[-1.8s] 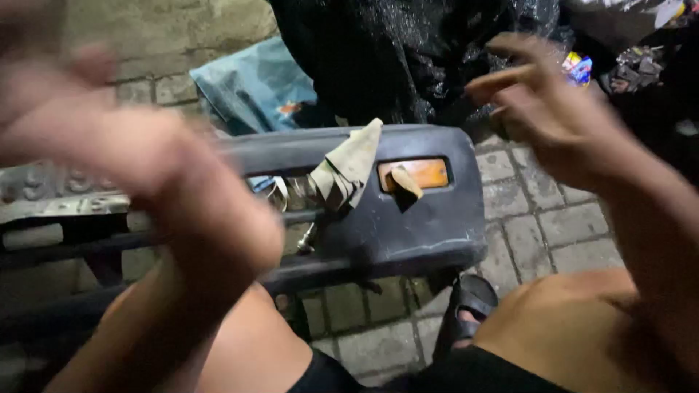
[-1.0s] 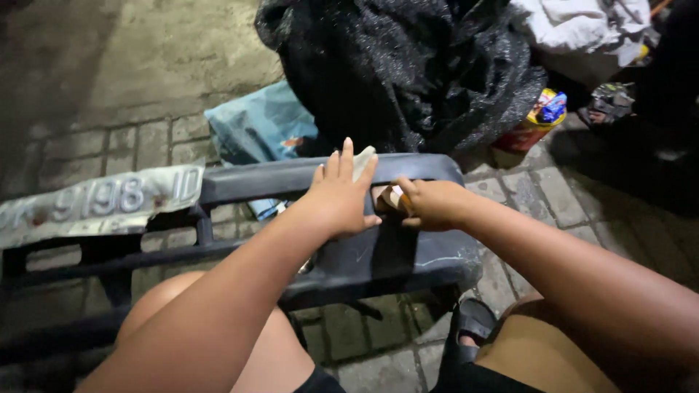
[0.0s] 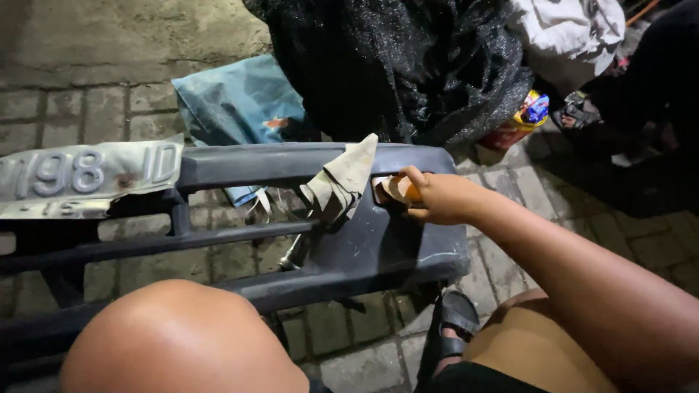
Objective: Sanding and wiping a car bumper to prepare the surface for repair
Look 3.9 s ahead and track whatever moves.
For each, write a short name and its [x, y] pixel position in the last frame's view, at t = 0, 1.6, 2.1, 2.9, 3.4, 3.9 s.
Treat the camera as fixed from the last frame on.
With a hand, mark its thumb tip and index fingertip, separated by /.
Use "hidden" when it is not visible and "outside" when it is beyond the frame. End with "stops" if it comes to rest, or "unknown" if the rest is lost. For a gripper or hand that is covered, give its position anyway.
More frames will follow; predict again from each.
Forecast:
beige cloth rag: [342, 181] [342, 181] [342, 181] [356, 162] [347, 158] [285, 132]
small piece of sandpaper: [395, 189] [394, 191] [398, 192] [391, 193] [383, 191] [391, 172]
right hand: [407, 212]/[405, 178] [407, 214]/[402, 179] [398, 223]/[400, 194] [394, 219]/[388, 179] [398, 218]/[375, 185] [394, 191]/[384, 177]

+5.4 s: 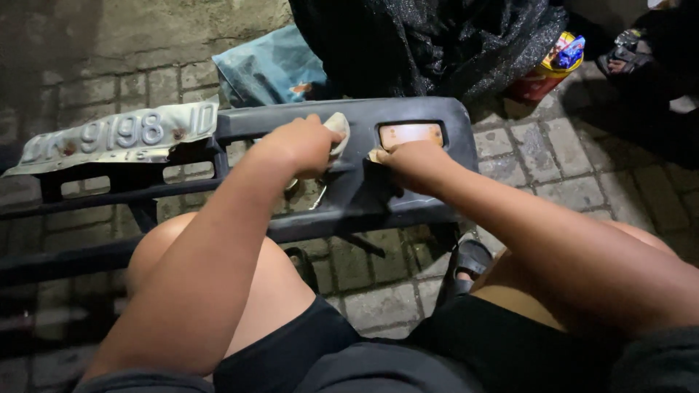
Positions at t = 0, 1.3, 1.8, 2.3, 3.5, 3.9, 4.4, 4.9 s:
beige cloth rag: [336, 132] [288, 110] [282, 128] [278, 103] [295, 88] [341, 94] [392, 141] [289, 87]
small piece of sandpaper: [378, 156] hidden [409, 109] [380, 85] [412, 95] [415, 94] [411, 98] [357, 127]
left hand: [330, 159]/[338, 145] [275, 138]/[287, 139] [265, 154]/[280, 147] [268, 122]/[279, 113] [310, 111]/[308, 95] [334, 112]/[331, 113] [381, 164]/[387, 161] [273, 111]/[293, 85]
right hand: [396, 166]/[379, 156] [421, 161]/[421, 161] [418, 123]/[426, 120] [392, 110]/[400, 106] [421, 124]/[431, 117] [421, 124]/[421, 105] [419, 118]/[425, 108] [371, 170]/[364, 123]

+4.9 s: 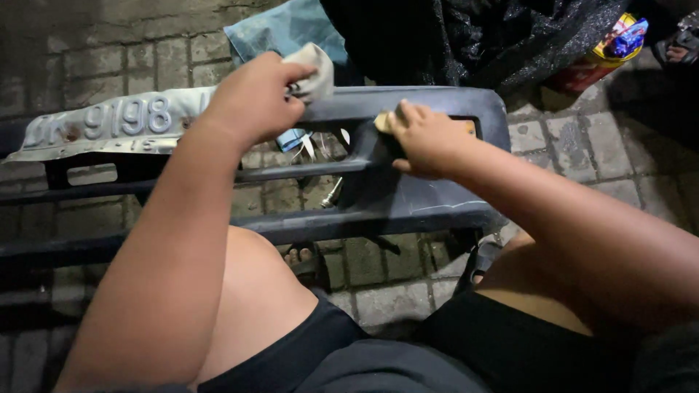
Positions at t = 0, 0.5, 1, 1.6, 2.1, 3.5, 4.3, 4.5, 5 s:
beige cloth rag: [311, 74] [341, 72] [435, 48] [407, 90] [500, 80] [394, 107] [447, 85] [450, 85] [400, 85]
small piece of sandpaper: [384, 122] [385, 151] [385, 151] [378, 120] [374, 101] [352, 99] [334, 78] [331, 76] [318, 79]
left hand: [293, 104]/[315, 73] [332, 107]/[349, 64] [430, 106]/[405, 44] [383, 155]/[390, 152] [359, 109]/[373, 102] [348, 101]/[352, 102] [329, 93]/[328, 63] [329, 93]/[321, 57] [333, 97]/[314, 63]
right hand: [394, 167]/[390, 114] [388, 144]/[395, 62] [440, 85]/[434, 27] [417, 124]/[399, 90] [487, 104]/[487, 94] [419, 149]/[387, 132] [447, 125]/[450, 93] [437, 126]/[454, 87] [418, 116]/[405, 81]

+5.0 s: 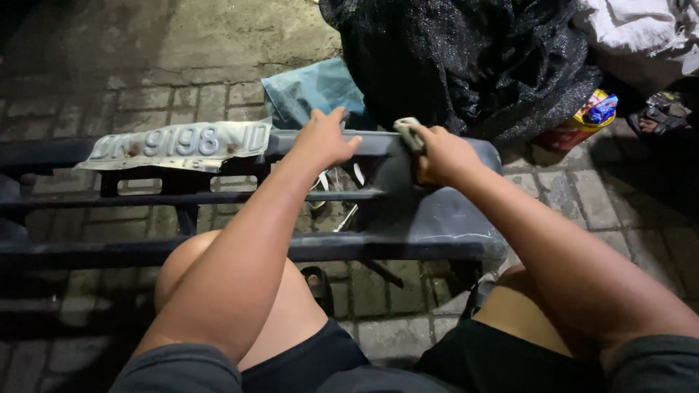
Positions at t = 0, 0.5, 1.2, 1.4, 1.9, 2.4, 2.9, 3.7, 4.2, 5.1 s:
beige cloth rag: [410, 133] [406, 137] [425, 142] [476, 139] [391, 144] [439, 133] [389, 135] [480, 140] [431, 134] [384, 158]
small piece of sandpaper: [343, 123] [361, 123] [383, 146] [382, 143] [374, 140] [366, 137] [366, 126] [367, 109] [360, 106] [371, 111]
left hand: [353, 139]/[339, 111] [356, 135]/[351, 120] [382, 142]/[374, 149] [378, 144]/[380, 149] [362, 132]/[357, 144] [369, 135]/[360, 147] [342, 119]/[354, 110] [356, 115]/[368, 111] [349, 117]/[361, 106] [361, 121]/[373, 111]
right hand: [424, 159]/[413, 130] [431, 157]/[415, 123] [444, 162]/[428, 139] [483, 156]/[474, 141] [399, 180]/[376, 154] [456, 162]/[443, 139] [405, 158]/[394, 139] [485, 156]/[485, 139] [428, 154]/[436, 145] [398, 177]/[386, 168]

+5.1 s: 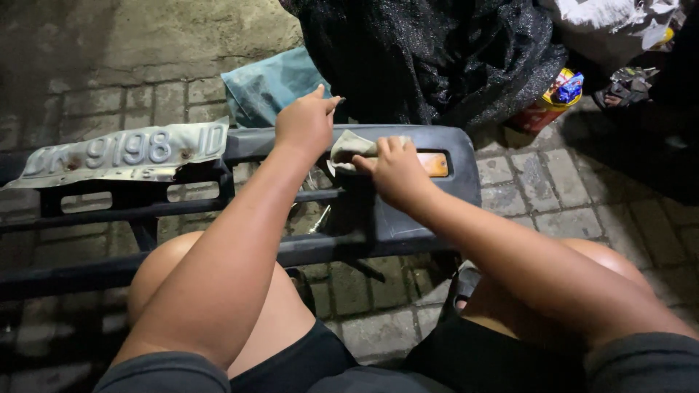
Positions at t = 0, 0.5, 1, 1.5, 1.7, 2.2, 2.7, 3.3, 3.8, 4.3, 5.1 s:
beige cloth rag: [354, 151] [340, 178] [364, 147] [397, 183] [442, 143] [402, 156] [381, 194] [389, 198] [381, 201] stops
small piece of sandpaper: [337, 102] [331, 101] [321, 107] [333, 116] [327, 111] [354, 112] [360, 113] [357, 103] [390, 140] [414, 150] [398, 148]
left hand: [328, 112]/[340, 101] [320, 113]/[332, 104] [313, 116]/[325, 108] [320, 124]/[333, 114] [315, 121]/[327, 110] [341, 122]/[354, 110] [349, 122]/[361, 108] [347, 115]/[357, 97] [380, 142]/[387, 137] [411, 160]/[414, 150] [393, 148]/[397, 145]
right hand: [370, 170]/[358, 161] [344, 202]/[348, 191] [362, 182]/[359, 159] [400, 198]/[391, 197] [449, 166]/[449, 161] [409, 189]/[406, 174] [402, 229]/[391, 213] [413, 237]/[396, 219] [404, 185]/[415, 118] [415, 154]/[412, 157] [418, 145]/[411, 133]

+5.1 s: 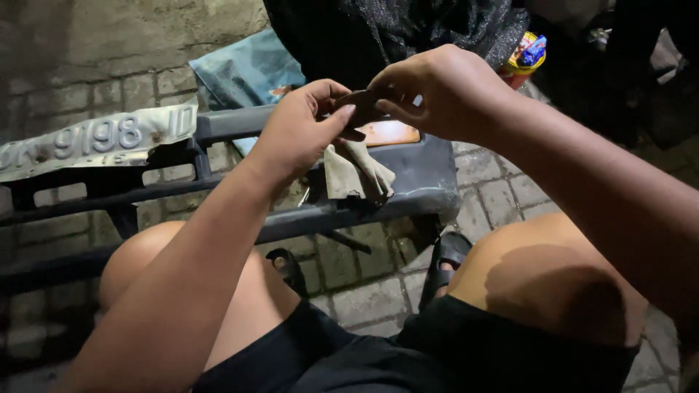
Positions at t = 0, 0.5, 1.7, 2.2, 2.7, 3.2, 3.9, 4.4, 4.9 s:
small piece of sandpaper: [358, 107] [375, 99] [362, 79] [357, 72] [358, 74] [356, 70] [364, 76] stops
left hand: [354, 107]/[358, 104] [360, 100]/[366, 91] [357, 85]/[358, 79] [359, 76]/[361, 77] [354, 85]/[353, 75] [349, 75]/[353, 65] [352, 71]/[361, 78] [353, 72]/[363, 68] [361, 73]/[365, 77]
right hand: [377, 102]/[370, 91] [389, 89]/[386, 101] [367, 98]/[375, 97] [366, 84]/[370, 92] [362, 83]/[361, 82] [367, 76]/[360, 64] [374, 76]/[360, 81] [376, 75]/[361, 45] [360, 80]/[358, 76]

